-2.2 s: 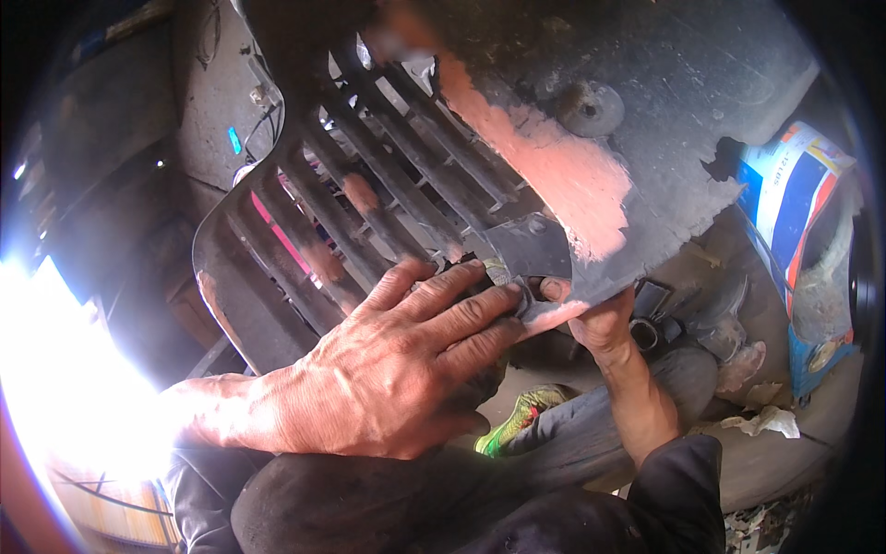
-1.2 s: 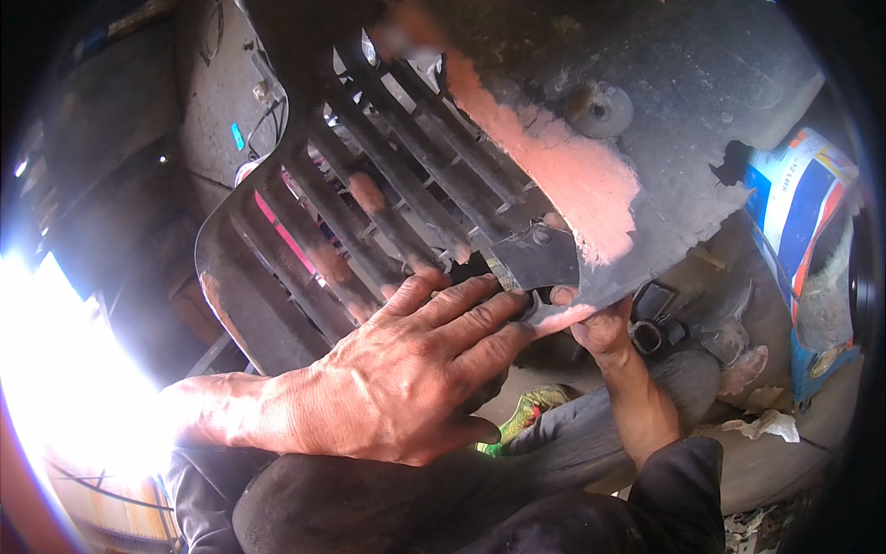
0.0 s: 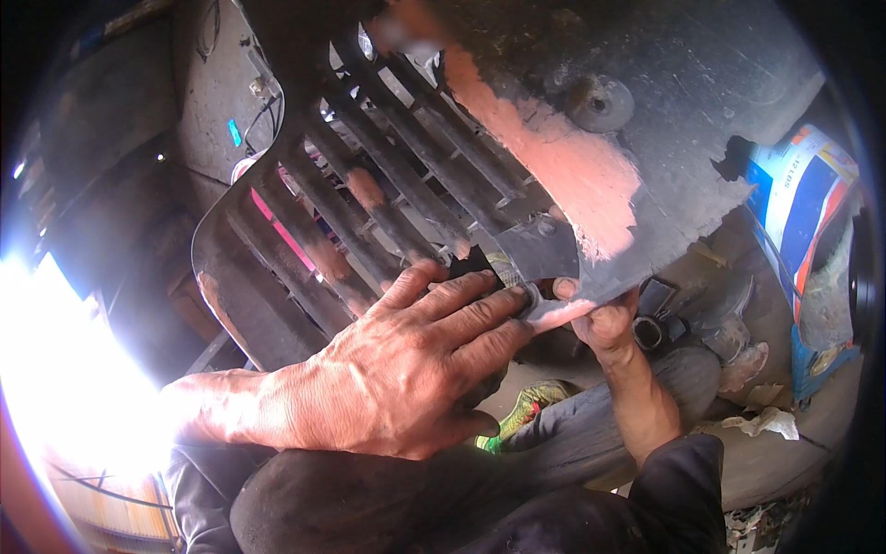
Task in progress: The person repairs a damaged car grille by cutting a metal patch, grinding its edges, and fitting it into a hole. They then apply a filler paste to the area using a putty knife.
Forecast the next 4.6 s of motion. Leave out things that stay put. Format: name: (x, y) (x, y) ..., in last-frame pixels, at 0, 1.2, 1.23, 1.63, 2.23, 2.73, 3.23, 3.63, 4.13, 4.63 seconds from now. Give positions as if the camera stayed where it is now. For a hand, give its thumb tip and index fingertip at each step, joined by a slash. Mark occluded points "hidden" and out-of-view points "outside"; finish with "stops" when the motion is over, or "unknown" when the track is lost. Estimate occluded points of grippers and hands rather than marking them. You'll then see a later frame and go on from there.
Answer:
right hand: (544, 296)/(565, 265) (548, 300)/(571, 243) (550, 298)/(575, 237) (554, 300)/(582, 233) (553, 297)/(586, 217) (541, 295)/(582, 219) (539, 292)/(573, 248) (542, 287)/(574, 241) (546, 286)/(576, 246) (543, 291)/(579, 248)

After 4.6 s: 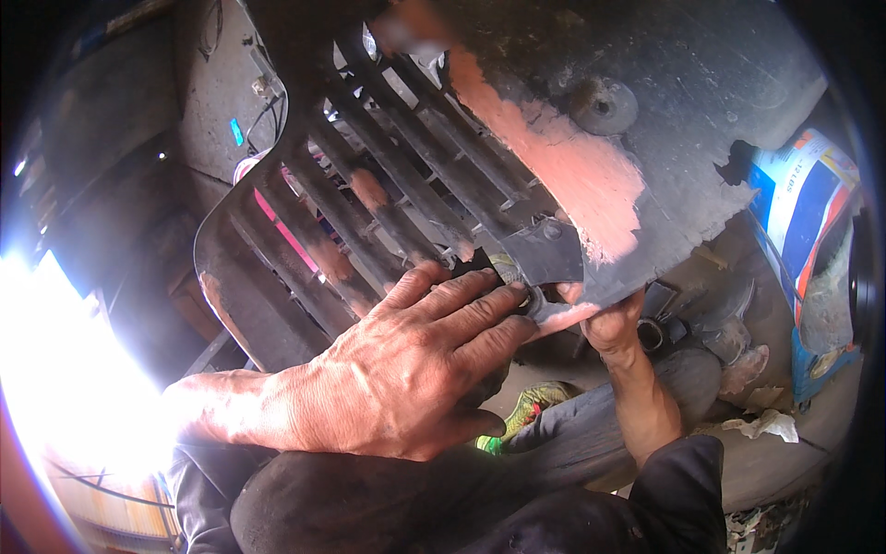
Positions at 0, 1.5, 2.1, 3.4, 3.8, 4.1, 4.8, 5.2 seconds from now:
small dark metal patch: (545, 253) (545, 254) (544, 252) (609, 292) (524, 361) (458, 285) (437, 264) (439, 261)
long metal tin snips: hidden hidden hidden (583, 313) (583, 313) (605, 262) (548, 320) (546, 317)
left hand: (481, 415)/(536, 314) (483, 410)/(532, 316) (478, 417)/(532, 319) (419, 499)/(454, 442) (526, 323)/(533, 315) (491, 248)/(494, 238) (477, 246)/(476, 231) (483, 244)/(480, 233)
right hand: (544, 291)/(581, 249) (553, 287)/(581, 238) (553, 287)/(581, 247) (600, 279)/(605, 231) (561, 337)/(571, 280) (632, 313)/(654, 282) (563, 380)/(587, 337) (561, 375)/(589, 339)

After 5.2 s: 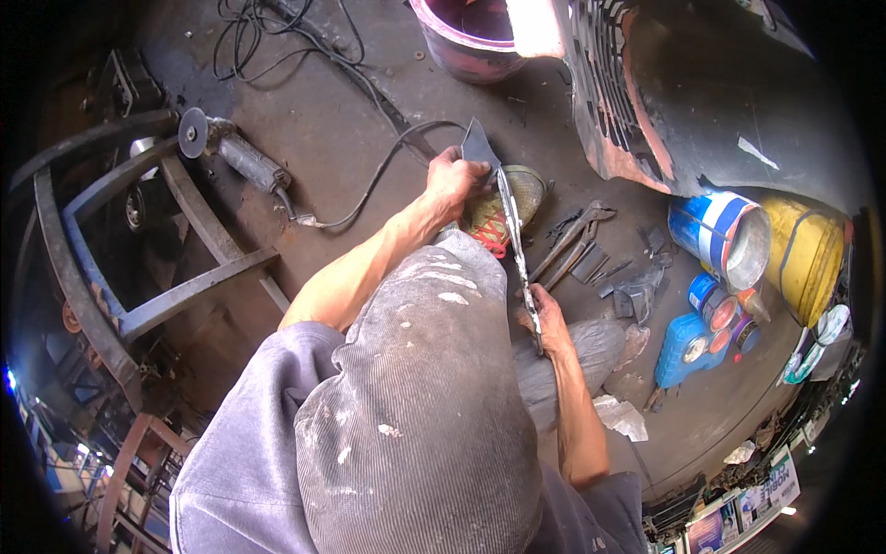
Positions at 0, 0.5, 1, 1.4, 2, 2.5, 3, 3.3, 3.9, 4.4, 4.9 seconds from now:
small dark metal patch: (478, 147) (478, 150) (481, 152) (482, 158) (489, 158) (454, 144) (456, 147) (403, 161) (405, 170) (410, 143) hidden
long metal tin snips: (518, 249) (517, 251) (515, 251) (512, 250) (517, 247) (516, 251) (574, 244) (582, 240) (547, 231) stops
corded angle grinder: (237, 151) (237, 151) (237, 151) (237, 151) (237, 151) (237, 151) (237, 151) (237, 151) (264, 172) (362, 148) (362, 128)
left hand: (484, 165)/(479, 157) (486, 167)/(479, 157) (488, 169)/(483, 161) (488, 169)/(488, 164) (492, 174)/(491, 165) (464, 162)/(460, 146) (468, 164)/(461, 155) (379, 160)/(357, 151) (281, 168)/(281, 165) (410, 162)/(414, 141) (408, 140)/(410, 129)
right hand: (506, 314)/(517, 295) (503, 317)/(515, 299) (501, 314)/(513, 293) (502, 305)/(513, 292) (492, 309)/(506, 297) (503, 318)/(518, 287) (559, 295)/(584, 276) (562, 288)/(601, 269) (425, 204)/(453, 143) (365, 136)/(391, 79) (368, 125)/(390, 63)

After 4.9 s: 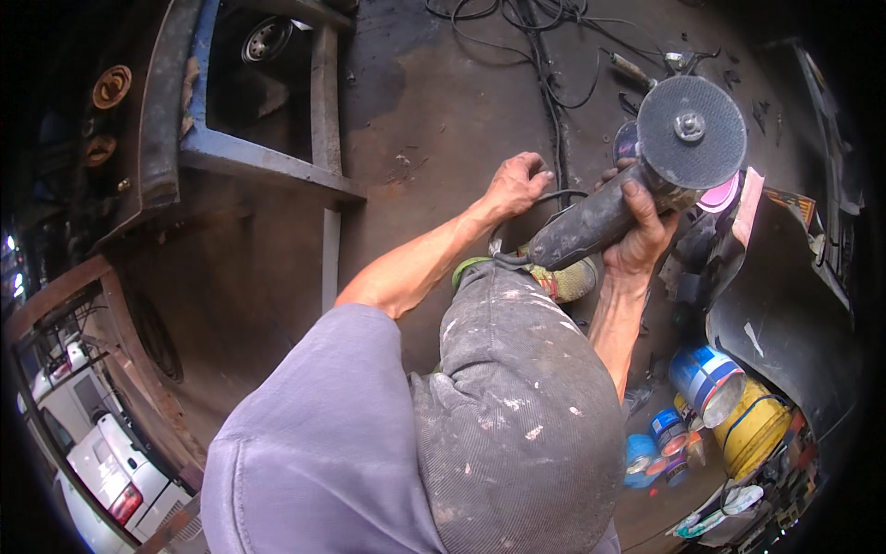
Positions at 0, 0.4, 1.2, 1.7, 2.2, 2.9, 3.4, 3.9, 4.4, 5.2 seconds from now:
small dark metal patch: hidden hidden hidden hidden (446, 107) (435, 106) (435, 106) (455, 99) (470, 83) (448, 83)
corded angle grinder: (634, 191) (643, 190) (688, 181) (666, 184) (595, 164) (555, 110) (573, 112) (555, 161) (540, 170) (547, 160)
left hand: (551, 190)/(550, 181) (550, 227)/(560, 211) (563, 192)/(567, 183) (584, 214)/(580, 201) (453, 104)/(434, 93) (513, 210)/(510, 176) (496, 176)/(485, 137) (456, 97)/(435, 84) (473, 85)/(459, 68) (443, 80)/(432, 68)
right hand: (620, 185)/(644, 156) (637, 184)/(660, 151) (667, 172)/(730, 139) (624, 196)/(689, 154) (582, 170)/(608, 138) (551, 94)/(575, 77) (567, 98)/(588, 80) (543, 176)/(577, 132) (528, 189)/(566, 137) (536, 181)/(580, 126)

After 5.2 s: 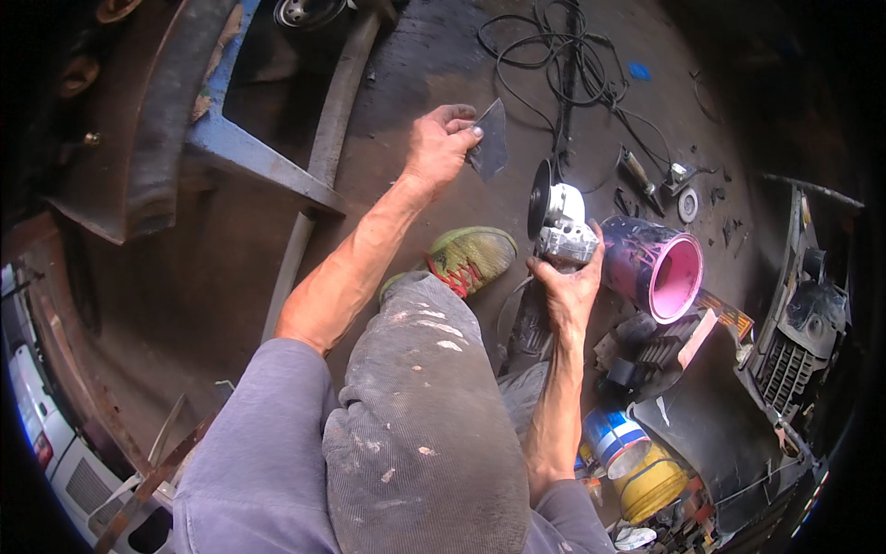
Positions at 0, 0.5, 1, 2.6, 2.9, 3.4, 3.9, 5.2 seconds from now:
small dark metal patch: (489, 140) (493, 148) (500, 151) (499, 138) (501, 128) (507, 140) (510, 143) (506, 153)
corded angle grinder: (556, 256) (547, 236) (550, 241) (543, 266) (553, 253) (545, 246) (553, 254) (554, 248)
left hand: (484, 134)/(474, 112) (485, 145)/(483, 132) (493, 144)/(494, 134) (493, 133)/(494, 125) (491, 126)/(486, 112) (501, 140)/(493, 120) (503, 139)/(508, 123) (503, 146)/(507, 131)
right hand: (533, 262)/(587, 221) (534, 252)/(593, 214) (539, 257)/(596, 216) (524, 282)/(569, 229) (528, 266)/(578, 220) (517, 252)/(569, 210) (528, 264)/(575, 215) (543, 266)/(599, 221)

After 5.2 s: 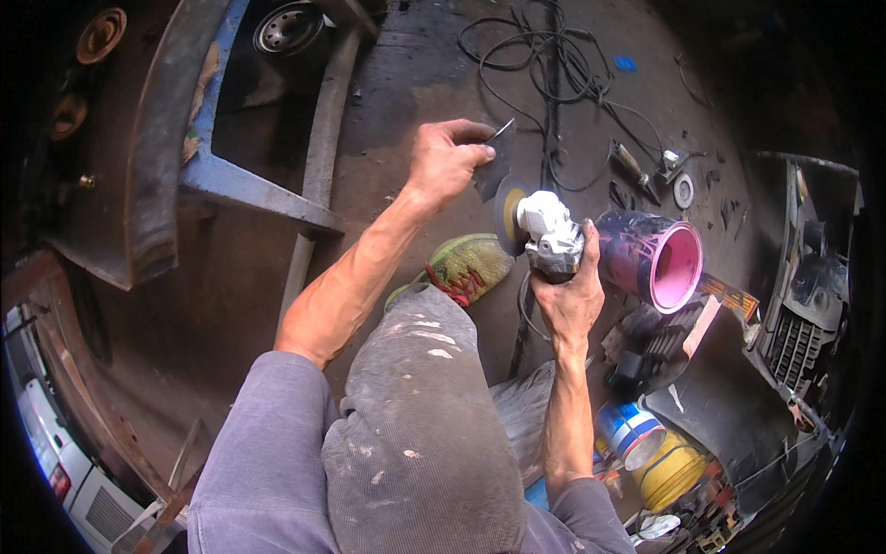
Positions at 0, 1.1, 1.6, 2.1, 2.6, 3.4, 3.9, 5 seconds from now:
small dark metal patch: (493, 161) (507, 177) (483, 130) (496, 133) (495, 136) (479, 154) (465, 161) (444, 172)
corded angle grinder: (550, 249) (557, 246) (549, 258) (539, 248) (539, 247) (545, 255) (552, 258) (525, 236)
left hand: (490, 154)/(493, 137) (503, 170)/(507, 153) (475, 124)/(472, 112) (487, 130)/(481, 119) (489, 136)/(481, 123) (462, 154)/(462, 146) (451, 157)/(451, 157) (432, 165)/(431, 160)
right hand: (541, 268)/(592, 219) (530, 260)/(576, 208) (526, 271)/(570, 219) (516, 256)/(560, 210) (516, 257)/(561, 212) (522, 266)/(563, 223) (549, 274)/(558, 236) (522, 273)/(560, 205)

